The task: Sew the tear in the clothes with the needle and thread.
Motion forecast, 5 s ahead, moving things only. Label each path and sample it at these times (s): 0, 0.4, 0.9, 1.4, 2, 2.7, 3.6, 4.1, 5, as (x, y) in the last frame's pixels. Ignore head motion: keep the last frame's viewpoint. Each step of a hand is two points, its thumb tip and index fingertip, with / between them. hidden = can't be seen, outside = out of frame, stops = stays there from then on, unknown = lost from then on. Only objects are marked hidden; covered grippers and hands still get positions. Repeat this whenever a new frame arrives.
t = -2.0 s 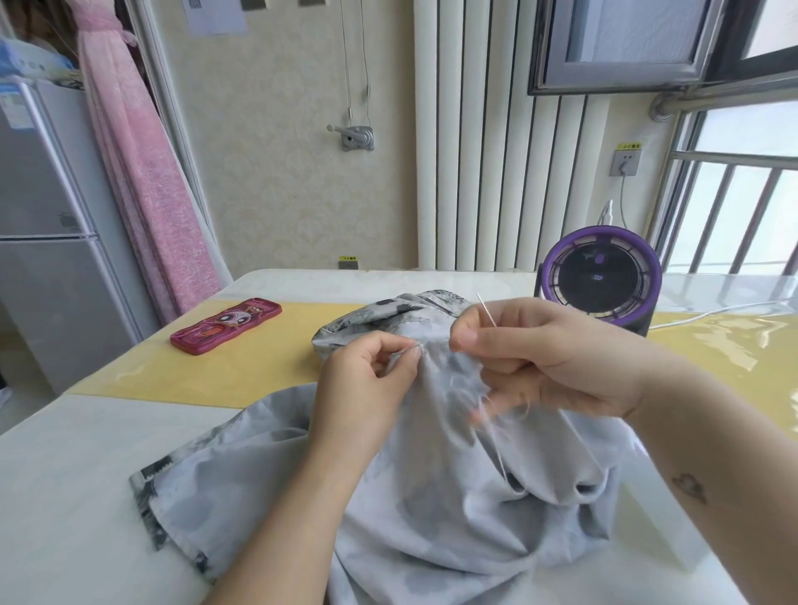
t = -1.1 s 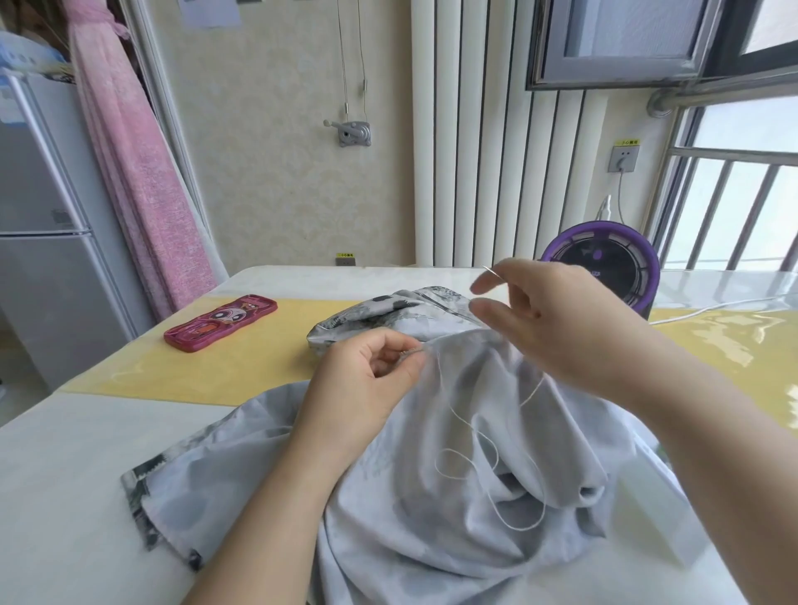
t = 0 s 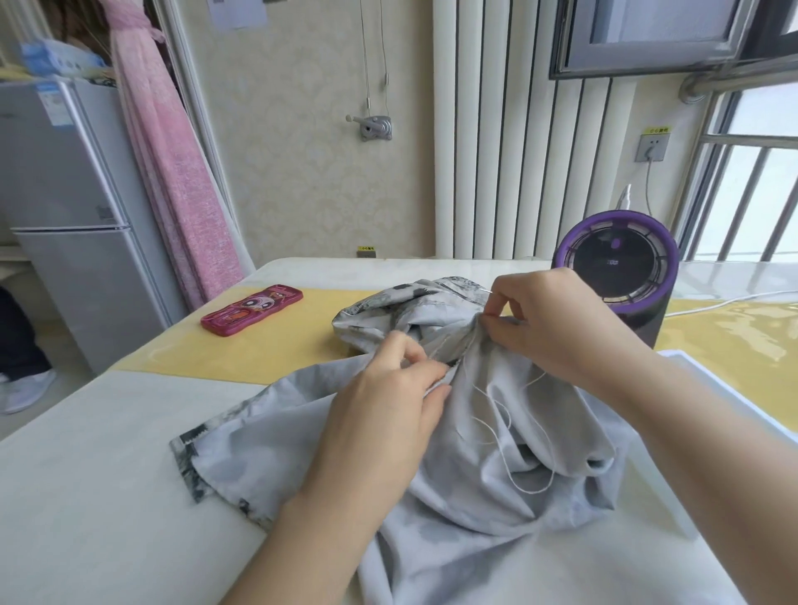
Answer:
grey patterned garment: (455, 430) (454, 435) (454, 434) (446, 435) (447, 435) (449, 436) (440, 434) (429, 429) (442, 420)
sewing needle with white thread: (494, 293) (495, 294) (493, 297) (492, 290) (495, 290) (498, 289) (497, 292) (485, 307) (487, 297)
left hand: (450, 382)/(445, 383) (440, 383)/(436, 356) (460, 387)/(457, 357) (440, 341)/(435, 338) (440, 384)/(422, 387) (438, 401)/(435, 423) (392, 366)/(354, 388) (361, 347)/(357, 335) (432, 329)/(444, 332)

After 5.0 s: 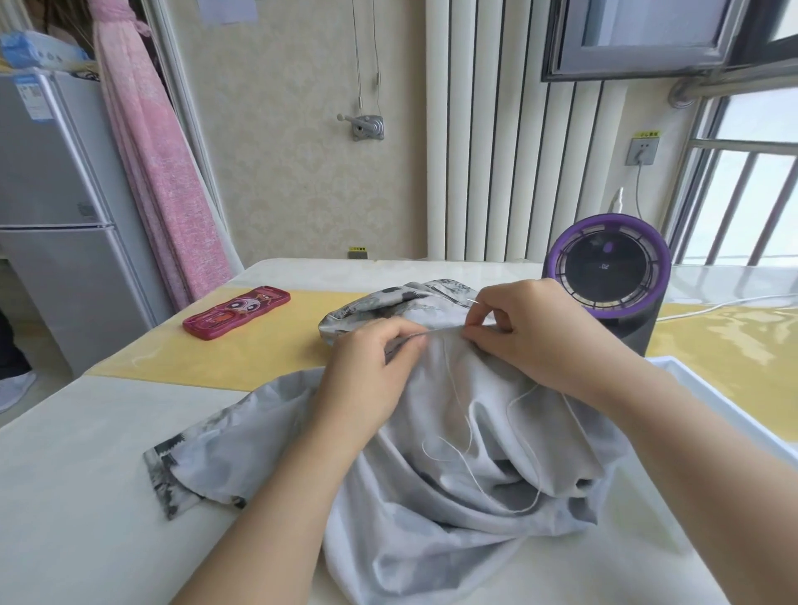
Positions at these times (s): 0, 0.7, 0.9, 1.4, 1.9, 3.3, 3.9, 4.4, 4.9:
sewing needle with white thread: (478, 302) (474, 260) (437, 309) (447, 305) (451, 325) (482, 252) (567, 188) (462, 306) (459, 281)
left hand: (421, 335)/(433, 338) (425, 333)/(433, 341) (427, 333)/(434, 340) (425, 331)/(433, 339) (425, 328)/(434, 339) (414, 331)/(424, 335) (394, 337)/(399, 348) (401, 325)/(409, 325) (410, 331)/(418, 335)
right hand: (465, 323)/(467, 327) (483, 265)/(465, 263) (448, 307)/(423, 299) (480, 318)/(450, 326) (433, 346)/(450, 352) (491, 273)/(489, 277) (574, 177)/(545, 210) (460, 325)/(452, 321) (473, 277)/(461, 274)

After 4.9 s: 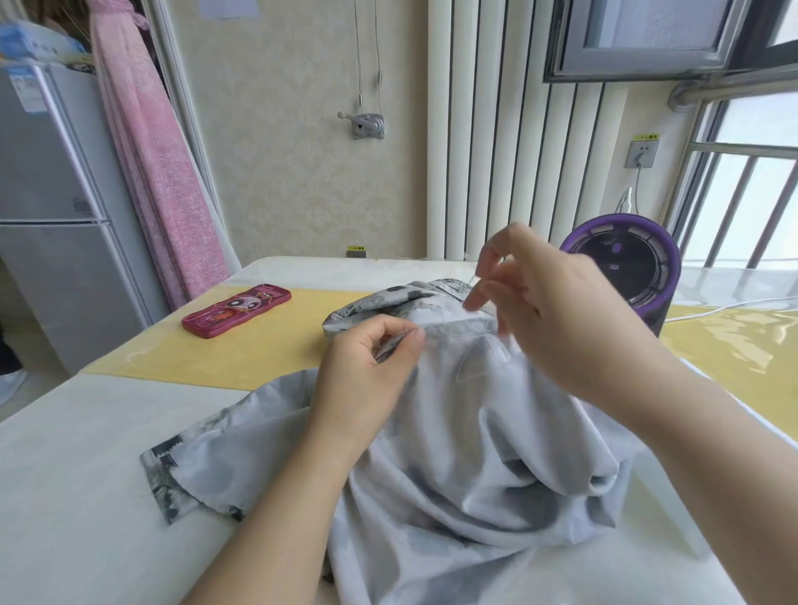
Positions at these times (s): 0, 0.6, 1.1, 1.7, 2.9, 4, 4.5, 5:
sewing needle with white thread: (474, 279) (489, 308) (477, 315) (481, 328) (450, 332) (428, 348) (429, 345) (436, 325)
left hand: (420, 330)/(430, 335) (417, 331)/(424, 336) (419, 330)/(426, 338) (424, 330)/(428, 337) (422, 330)/(428, 336) (407, 318)/(415, 323) (419, 320)/(421, 323) (418, 325)/(426, 332)
right hand: (488, 275)/(477, 272) (481, 326)/(493, 316) (463, 342)/(474, 333) (480, 349)/(488, 347) (442, 343)/(460, 341) (436, 346)/(440, 349) (432, 353)/(439, 344) (467, 281)/(465, 307)

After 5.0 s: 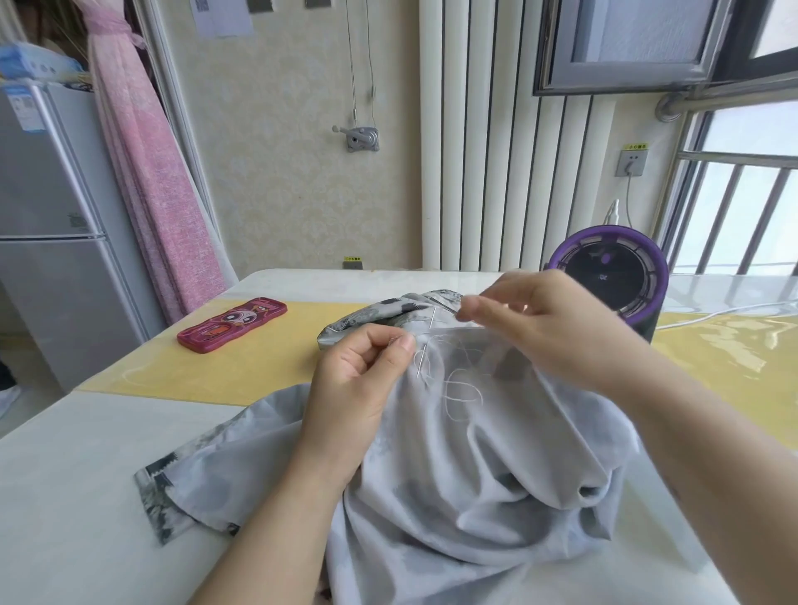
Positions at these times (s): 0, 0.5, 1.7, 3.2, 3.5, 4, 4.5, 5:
grey patterned garment: (426, 444) (428, 445) (423, 453) (420, 464) (420, 463) (423, 460) (427, 456) (423, 446)
sewing needle with white thread: (428, 339) (432, 348) (442, 346) (478, 267) (470, 262) (479, 294) (459, 322) (446, 347)
left hand: (409, 340)/(418, 347) (420, 348)/(431, 348) (433, 342)/(435, 340) (408, 349)/(417, 350) (408, 349)/(416, 350) (427, 354)/(433, 362) stops
right hand: (456, 296)/(456, 320) (419, 335)/(429, 353) (429, 338)/(421, 349) (484, 264)/(487, 283) (476, 261)/(478, 284) (480, 298)/(486, 303) (461, 315)/(449, 324) (469, 333)/(442, 351)

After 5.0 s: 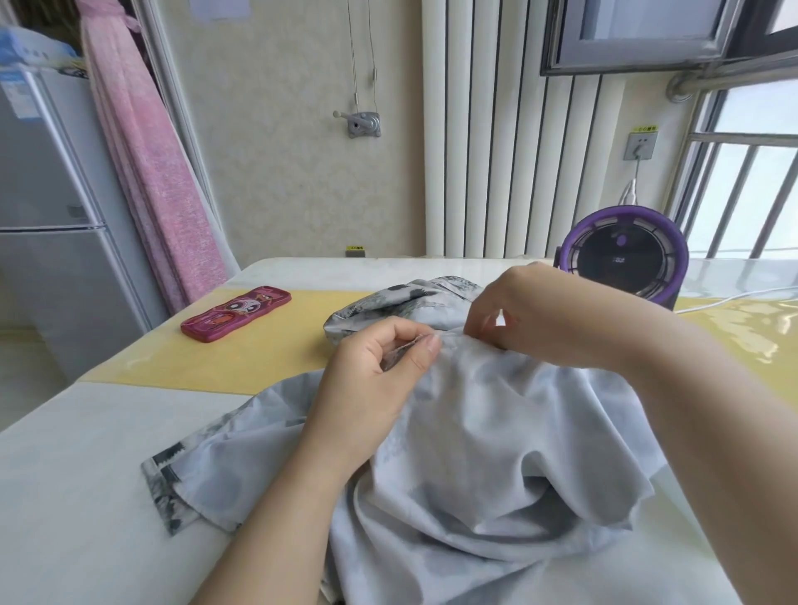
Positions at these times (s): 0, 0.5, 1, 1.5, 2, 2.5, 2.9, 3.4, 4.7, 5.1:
sewing needle with white thread: (459, 332) (451, 332) (448, 333) (438, 328) (426, 336) (497, 187) (442, 318) (463, 275) (490, 307) (448, 330)
left hand: (439, 338)/(447, 343) (438, 337)/(445, 340) (448, 340)/(450, 343) (446, 337)/(454, 342) (422, 329)/(435, 323) (413, 331)/(418, 335) (413, 333)/(419, 336) (413, 334)/(421, 334) (419, 352)/(442, 342) (428, 350)/(448, 349)
right hand: (482, 318)/(455, 337) (470, 329)/(449, 352) (458, 332)/(442, 351) (453, 331)/(432, 339) (422, 343)/(427, 339) (495, 188)/(515, 201) (401, 365)/(434, 359) (451, 261)/(460, 268) (493, 327)/(495, 328) (435, 341)/(442, 352)

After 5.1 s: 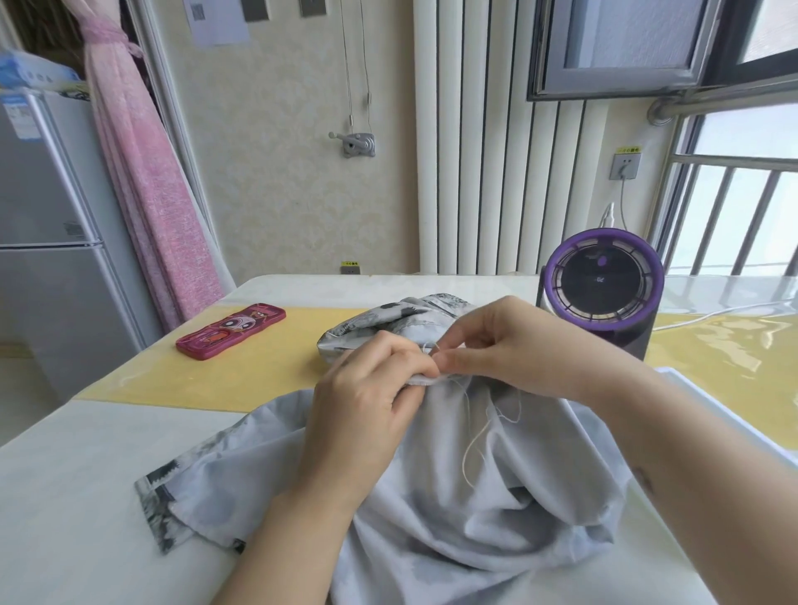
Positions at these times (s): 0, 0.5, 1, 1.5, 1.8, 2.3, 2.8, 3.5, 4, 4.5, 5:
grey patterned garment: (426, 452) (426, 452) (426, 451) (424, 456) (424, 456) (424, 456) (422, 466) stops
sewing needle with white thread: (435, 349) (460, 309) (471, 292) (447, 311) (467, 299) (431, 368) (462, 355) (493, 408) (475, 387) (412, 363) (406, 365)
left hand: (417, 368)/(436, 367) (425, 376)/(441, 376) (427, 389)/(441, 384) (456, 310)/(462, 316) (415, 301)/(423, 315) (392, 299)/(404, 278) (435, 358)/(378, 273) (392, 357)/(386, 311) (386, 362)/(378, 338) (392, 364)/(387, 314) (399, 370)/(393, 310)
right hand: (423, 360)/(431, 370) (457, 303)/(471, 312) (469, 273)/(469, 286) (446, 300)/(445, 317) (449, 296)/(458, 308) (429, 396)/(451, 415) (492, 346)/(519, 370) (484, 429)/(522, 445) (469, 385)/(474, 386) (420, 363)/(415, 375) (414, 360)/(417, 373)

